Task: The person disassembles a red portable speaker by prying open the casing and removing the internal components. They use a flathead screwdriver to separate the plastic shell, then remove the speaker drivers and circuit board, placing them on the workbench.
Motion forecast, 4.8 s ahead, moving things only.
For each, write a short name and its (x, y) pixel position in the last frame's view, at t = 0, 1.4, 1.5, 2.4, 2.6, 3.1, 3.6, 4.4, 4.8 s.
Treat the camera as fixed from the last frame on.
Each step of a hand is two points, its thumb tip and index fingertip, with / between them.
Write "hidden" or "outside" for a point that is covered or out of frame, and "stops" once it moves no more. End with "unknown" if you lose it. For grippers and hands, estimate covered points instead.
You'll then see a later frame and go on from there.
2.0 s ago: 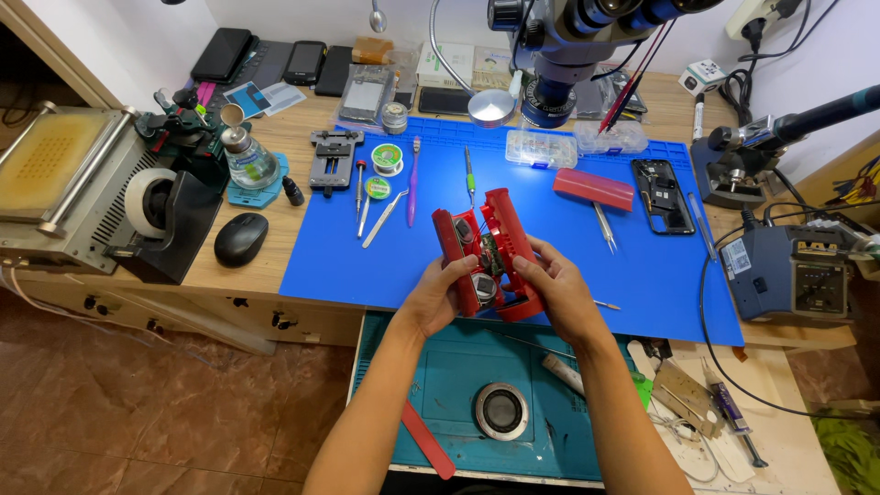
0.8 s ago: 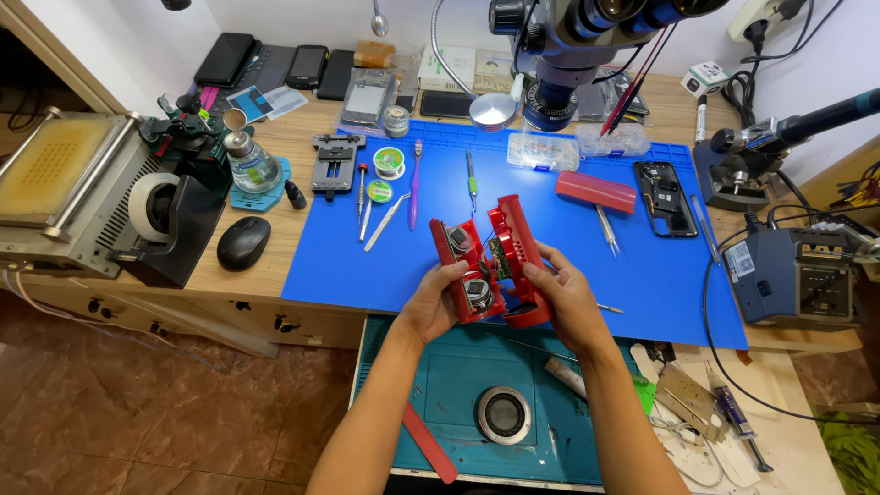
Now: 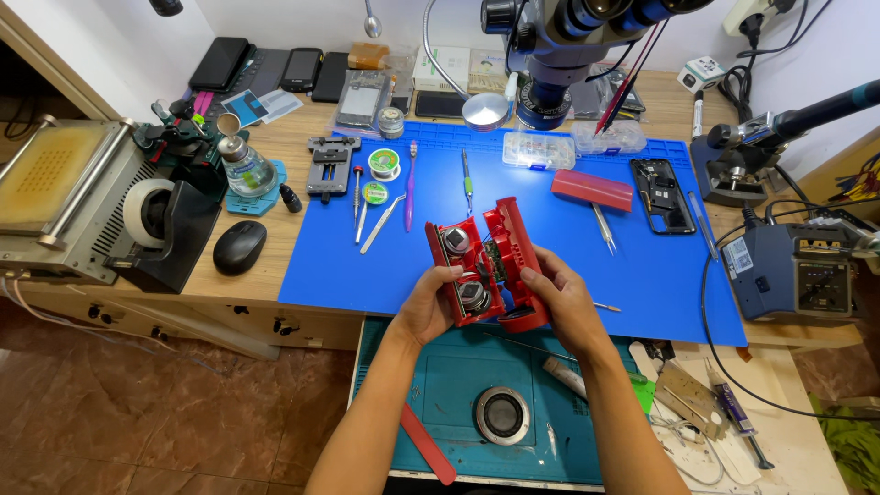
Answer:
red speaker shell with circuit board: (516, 263) (500, 263) stops
left hand: (467, 267)/(480, 247) (468, 239)/(470, 243) (467, 243)/(470, 243) (468, 247)/(471, 242) (465, 247)/(470, 242) (467, 248)/(471, 246) (466, 246)/(470, 243) (466, 250)/(469, 248) (453, 251)/(466, 241)
right hand: (521, 271)/(518, 241) (501, 274)/(510, 241) (498, 276)/(509, 242) (494, 280)/(506, 241) (498, 278)/(507, 243) (503, 276)/(508, 243) (505, 277)/(508, 246) (497, 278)/(507, 243) (487, 287)/(506, 242)

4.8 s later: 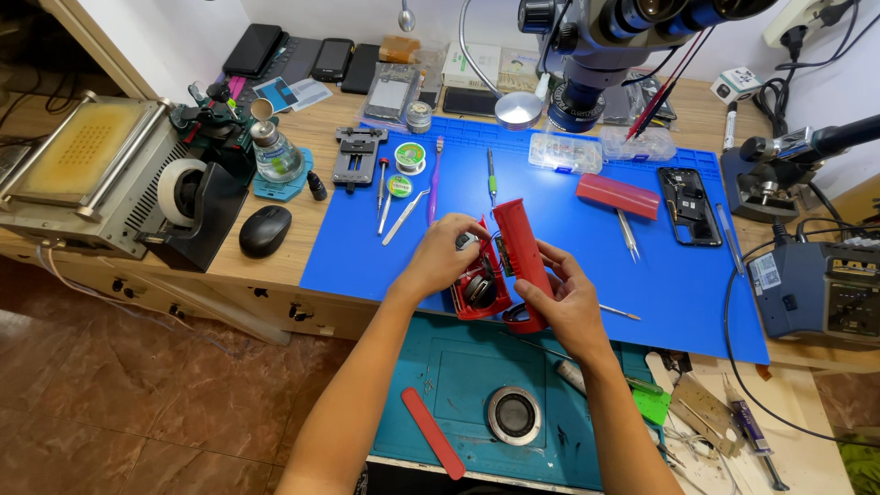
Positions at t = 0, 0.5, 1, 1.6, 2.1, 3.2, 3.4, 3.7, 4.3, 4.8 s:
red speaker shell with circuit board: (521, 263) (530, 256) (530, 249) (532, 237) stops
round silver speaker driver: (478, 290) (488, 287) (492, 285) (492, 284) (489, 287) (485, 284) (485, 284) (486, 285) (500, 285) (503, 286)
left hand: (477, 247)/(490, 237) (467, 258)/(473, 235) (469, 265)/(471, 253) (471, 267)/(436, 227) (467, 266)/(433, 227) (463, 266)/(430, 226) (463, 266)/(429, 227) (464, 265)/(443, 227) (466, 275)/(436, 239) (465, 277)/(441, 243)
right hand: (512, 285)/(533, 241) (528, 269)/(543, 237) (533, 252)/(537, 230) (560, 243)/(565, 226) (499, 282)/(482, 283) (499, 297)/(491, 279) (488, 294)/(486, 275) (481, 293)/(489, 273) (504, 298)/(506, 277) (503, 299)/(498, 273)

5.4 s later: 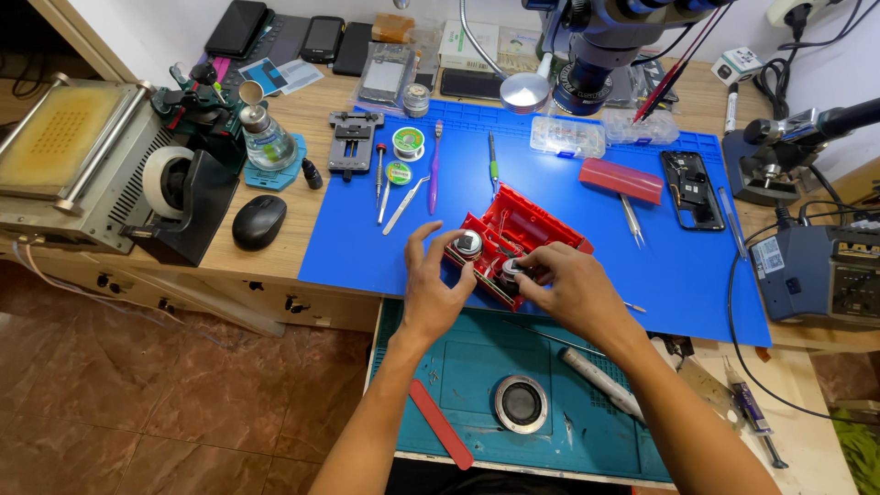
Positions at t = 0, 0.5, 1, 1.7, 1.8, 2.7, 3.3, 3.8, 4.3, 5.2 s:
left hand: (469, 268)/(464, 236) (501, 276)/(499, 246) (496, 260)/(494, 227) (496, 259)/(493, 228) (496, 259)/(494, 229) (495, 257)/(494, 229) (495, 258)/(494, 228) (501, 251)/(498, 224) (429, 220)/(426, 209) (469, 255)/(463, 224)
right hand: (515, 280)/(519, 270) (521, 257)/(525, 256) (523, 266)/(525, 264) (522, 287)/(523, 286) (521, 286)/(523, 286) (520, 288)/(496, 260) (519, 286)/(506, 265) (537, 291)/(523, 261) (630, 266)/(626, 256) (569, 259)/(588, 220)

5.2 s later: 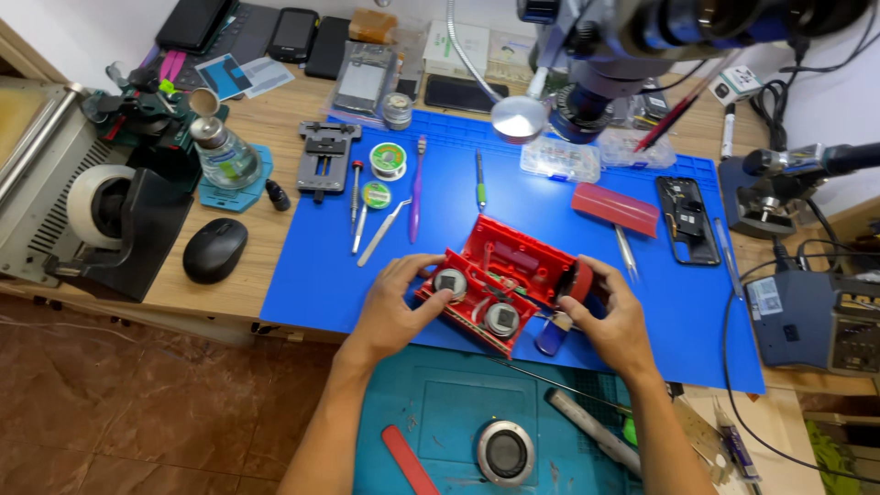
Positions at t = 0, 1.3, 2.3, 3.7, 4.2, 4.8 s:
red speaker casing half with drivers: (476, 302) (490, 313) (500, 319) stops
round silver speaker driver: (502, 319) (522, 320) (531, 323) (534, 314) stops
left hand: (450, 296)/(445, 260) (470, 348)/(453, 264) (475, 351)/(456, 280) (477, 340)/(456, 269) (473, 340)/(457, 261) (472, 339)/(459, 262)
right hand: (559, 300)/(581, 256) (569, 299)/(592, 252) (566, 309)/(587, 255) (571, 299)/(589, 241) (548, 484)/(531, 417) (510, 484)/(496, 395)

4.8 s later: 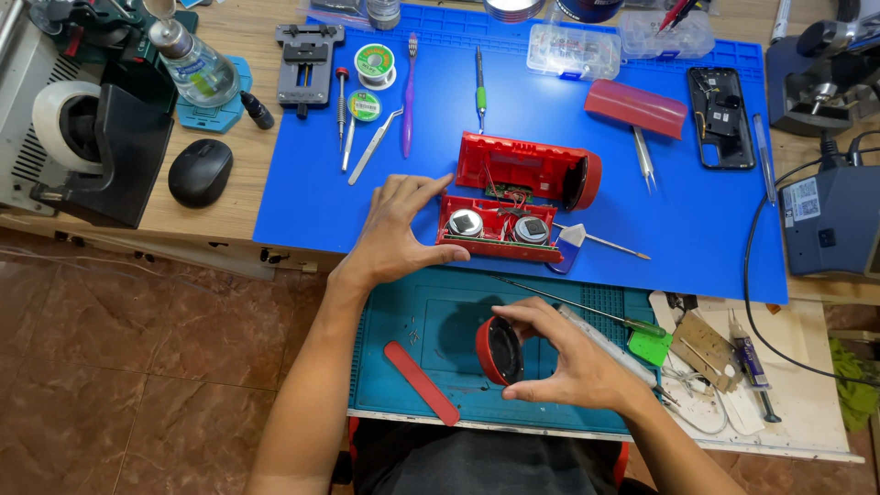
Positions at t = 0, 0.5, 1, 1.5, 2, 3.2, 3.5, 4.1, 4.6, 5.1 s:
round red speaker end cap: (499, 351) (498, 341) (500, 337) (500, 335) (541, 291) (444, 154) (446, 153) (446, 153) (451, 157) (451, 162)
left hand: (465, 255)/(451, 175) (464, 255)/(451, 175) (462, 252)/(451, 175) (462, 251)/(450, 175) (412, 195)/(424, 158) (453, 174)/(456, 123) (456, 175)/(455, 126) (457, 178)/(450, 129) (461, 181)/(452, 130) (468, 197)/(445, 129)
right hand: (502, 393)/(490, 311) (503, 383)/(493, 303) (511, 382)/(497, 298) (509, 385)/(499, 301) (543, 354)/(551, 245) (517, 138)/(507, 138) (518, 134)/(507, 143) (517, 129)/(519, 151) (517, 131)/(517, 151) (515, 134)/(509, 143)

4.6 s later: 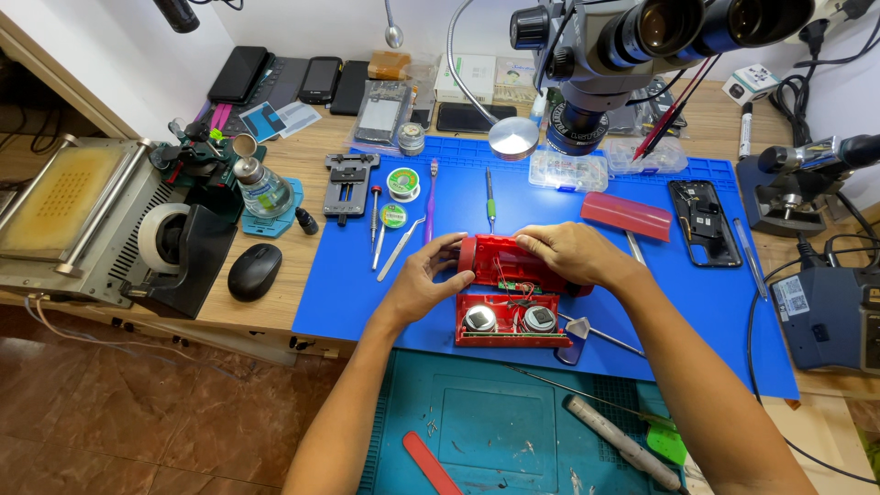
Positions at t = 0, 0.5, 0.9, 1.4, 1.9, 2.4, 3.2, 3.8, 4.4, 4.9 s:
round red speaker end cap: (466, 258) (466, 263) (466, 263) (439, 251) (454, 261) (454, 258) (458, 262) (458, 259) (461, 260) (466, 259)
left hand: (474, 279)/(466, 236) (481, 292)/(461, 236) (476, 287)/(458, 232) (436, 248)/(433, 222) (459, 271)/(455, 233) (451, 256)/(457, 234) (454, 261)/(463, 234) (466, 261)/(466, 234) (476, 263)/(474, 237) (482, 265)/(475, 236)
right hand: (520, 237)/(523, 252) (519, 240)/(516, 246) (519, 239)/(511, 245) (515, 238)/(512, 246) (592, 290)/(595, 243) (572, 317)/(591, 249) (578, 292)/(589, 253) (578, 271)/(580, 244) stops

